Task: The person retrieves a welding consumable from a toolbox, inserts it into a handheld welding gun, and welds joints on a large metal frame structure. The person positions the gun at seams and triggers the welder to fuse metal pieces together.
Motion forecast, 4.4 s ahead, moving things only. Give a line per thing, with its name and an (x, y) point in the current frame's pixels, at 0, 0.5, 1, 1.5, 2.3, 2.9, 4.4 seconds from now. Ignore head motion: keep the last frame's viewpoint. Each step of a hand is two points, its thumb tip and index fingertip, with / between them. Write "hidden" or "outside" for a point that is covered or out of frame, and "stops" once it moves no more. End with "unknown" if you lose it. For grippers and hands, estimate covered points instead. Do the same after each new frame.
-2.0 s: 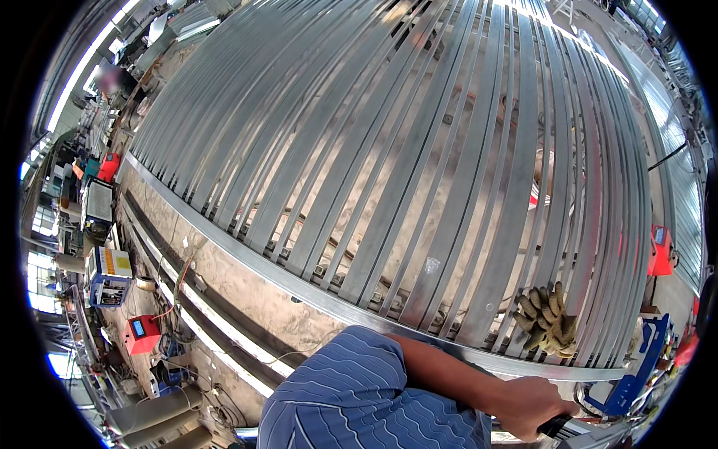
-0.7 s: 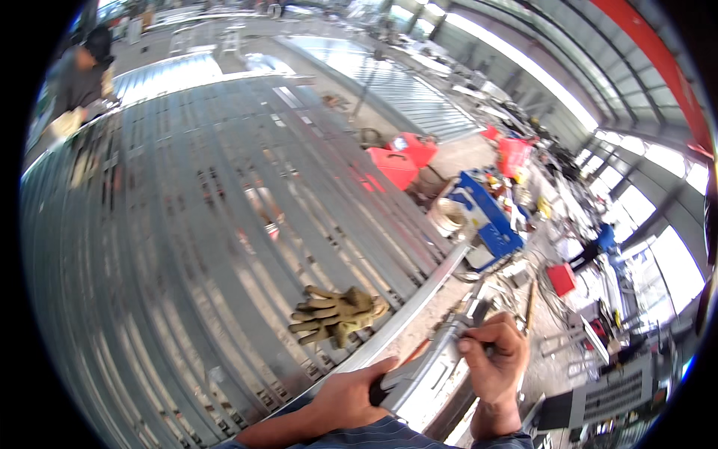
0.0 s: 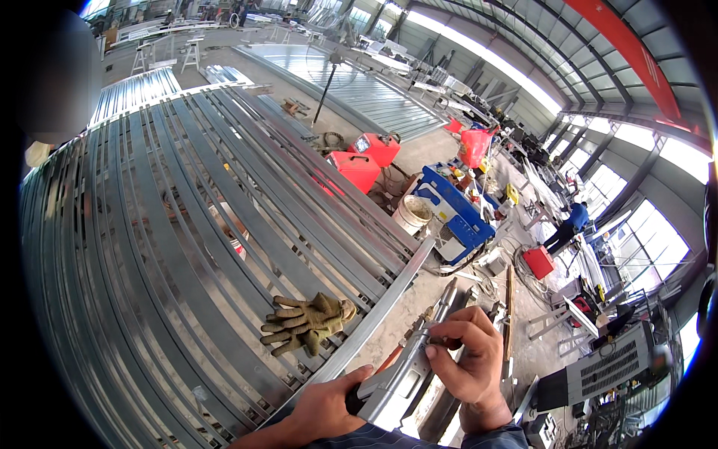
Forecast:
right hand: (429, 345)/(435, 335) (432, 343)/(443, 341) (435, 346)/(443, 332) (434, 342)/(439, 329) (438, 345)/(435, 331) (435, 341)/(433, 327) (434, 339)/(434, 315)

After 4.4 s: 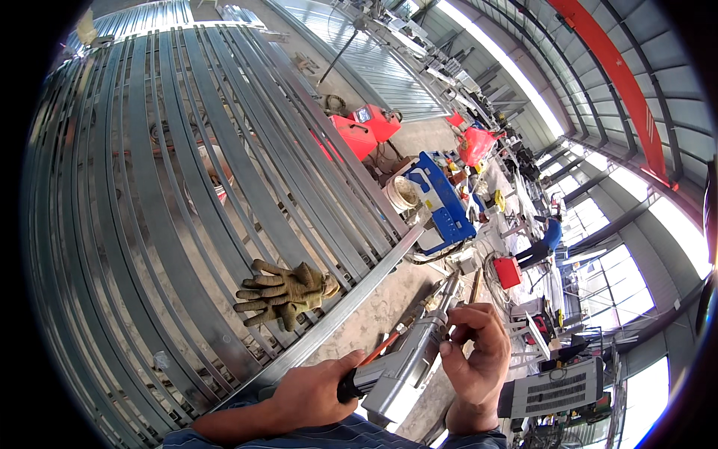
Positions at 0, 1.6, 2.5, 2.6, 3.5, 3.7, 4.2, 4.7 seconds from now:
right hand: (444, 344)/(451, 320) (434, 333)/(445, 322) (432, 334)/(443, 325) (433, 334)/(444, 325) (432, 332)/(446, 323) (435, 333)/(443, 325) (438, 331)/(444, 330) (438, 340)/(448, 340)

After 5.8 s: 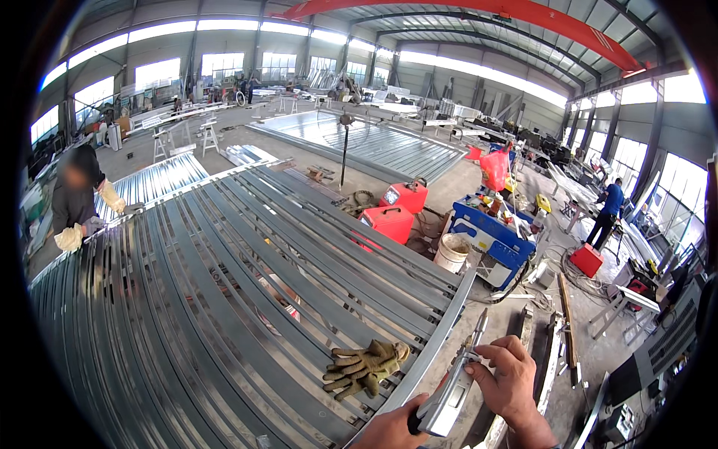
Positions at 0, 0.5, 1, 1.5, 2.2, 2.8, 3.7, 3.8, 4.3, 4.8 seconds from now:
silver handheld welding gun: (451, 391) (425, 393) (421, 347) (438, 330) (431, 346) (412, 340) (408, 232) (410, 256) (423, 272) (440, 272)
left hand: (435, 427)/(429, 400) (422, 427)/(415, 406) (429, 383)/(426, 363) (444, 349)/(438, 337) (443, 360)/(429, 348) (427, 354)/(421, 352) (412, 242)/(404, 238) (412, 264)/(407, 260) (427, 279)/(425, 276) (444, 278)/(442, 277)
right hand: (468, 366)/(479, 359) (462, 385)/(478, 358) (370, 429)/(363, 426) (409, 402)/(404, 405) (416, 398)/(410, 404) (410, 402)/(398, 397) (443, 353)/(439, 355) (445, 354)/(443, 357) (448, 346)/(453, 354) (445, 349)/(454, 351)

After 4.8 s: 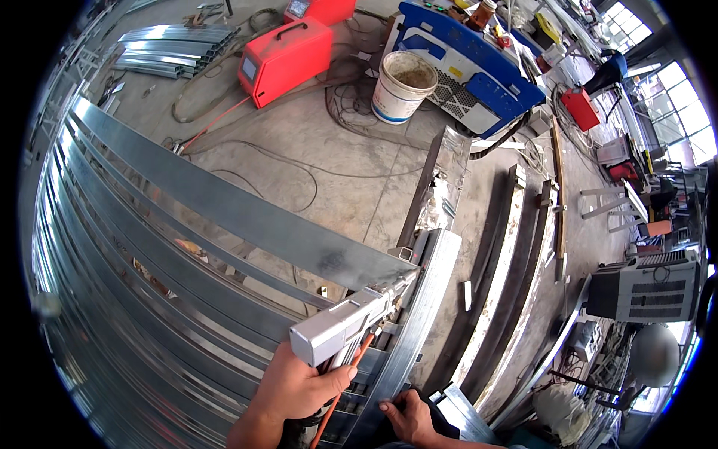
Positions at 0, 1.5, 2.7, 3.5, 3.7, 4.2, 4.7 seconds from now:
silver handheld welding gun: (346, 321) (349, 322) (348, 332) (346, 343) (344, 343) (346, 344) (361, 354)
left hand: (354, 368)/(354, 343) (360, 368)/(357, 347) (356, 379)/(358, 356) (350, 386)/(357, 360) (350, 386)/(355, 362) (354, 387)/(353, 357) (372, 399)/(367, 372)

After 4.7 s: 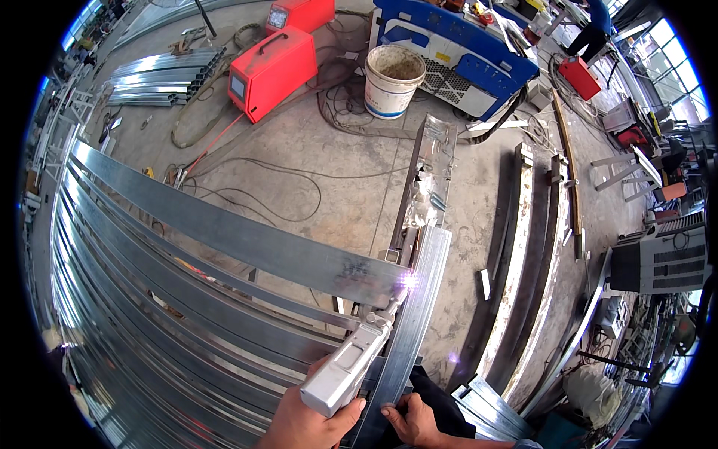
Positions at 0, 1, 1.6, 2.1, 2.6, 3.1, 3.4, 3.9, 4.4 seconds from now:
silver handheld welding gun: (350, 361) (384, 381) (374, 379) (375, 381) (363, 385) (349, 382) (344, 384) (329, 385) (344, 374)
left hand: (362, 406)/(357, 379) (383, 421)/(374, 384) (383, 417)/(366, 376) (385, 420)/(365, 381) (379, 423)/(363, 399) (368, 420)/(345, 388) (364, 418)/(347, 391) (341, 426)/(337, 401) (355, 415)/(355, 393)

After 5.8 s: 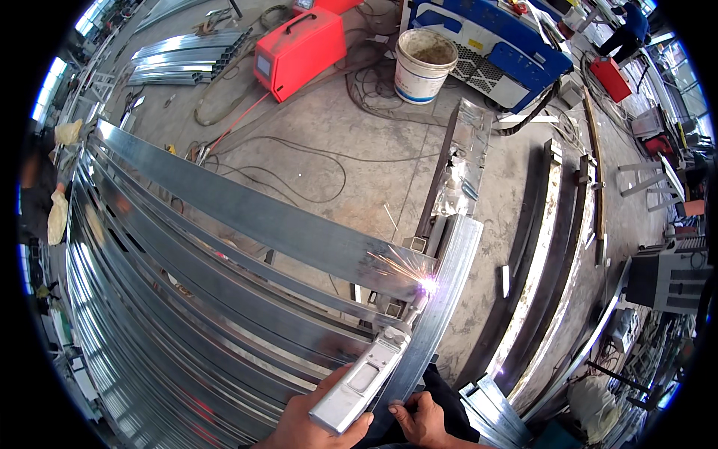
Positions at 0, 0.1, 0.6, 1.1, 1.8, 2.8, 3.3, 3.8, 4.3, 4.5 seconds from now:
silver handheld welding gun: (362, 376) (362, 375) (362, 380) (361, 383) (360, 388) (318, 391) (323, 398) (337, 398) (345, 403) (346, 403)
left hand: (372, 419)/(364, 387) (373, 419)/(365, 386) (370, 422)/(364, 388) (371, 421)/(365, 388) (369, 424)/(359, 389) (327, 436)/(324, 406) (337, 437)/(330, 397) (345, 441)/(340, 404) (351, 441)/(347, 411) (351, 442)/(344, 409)

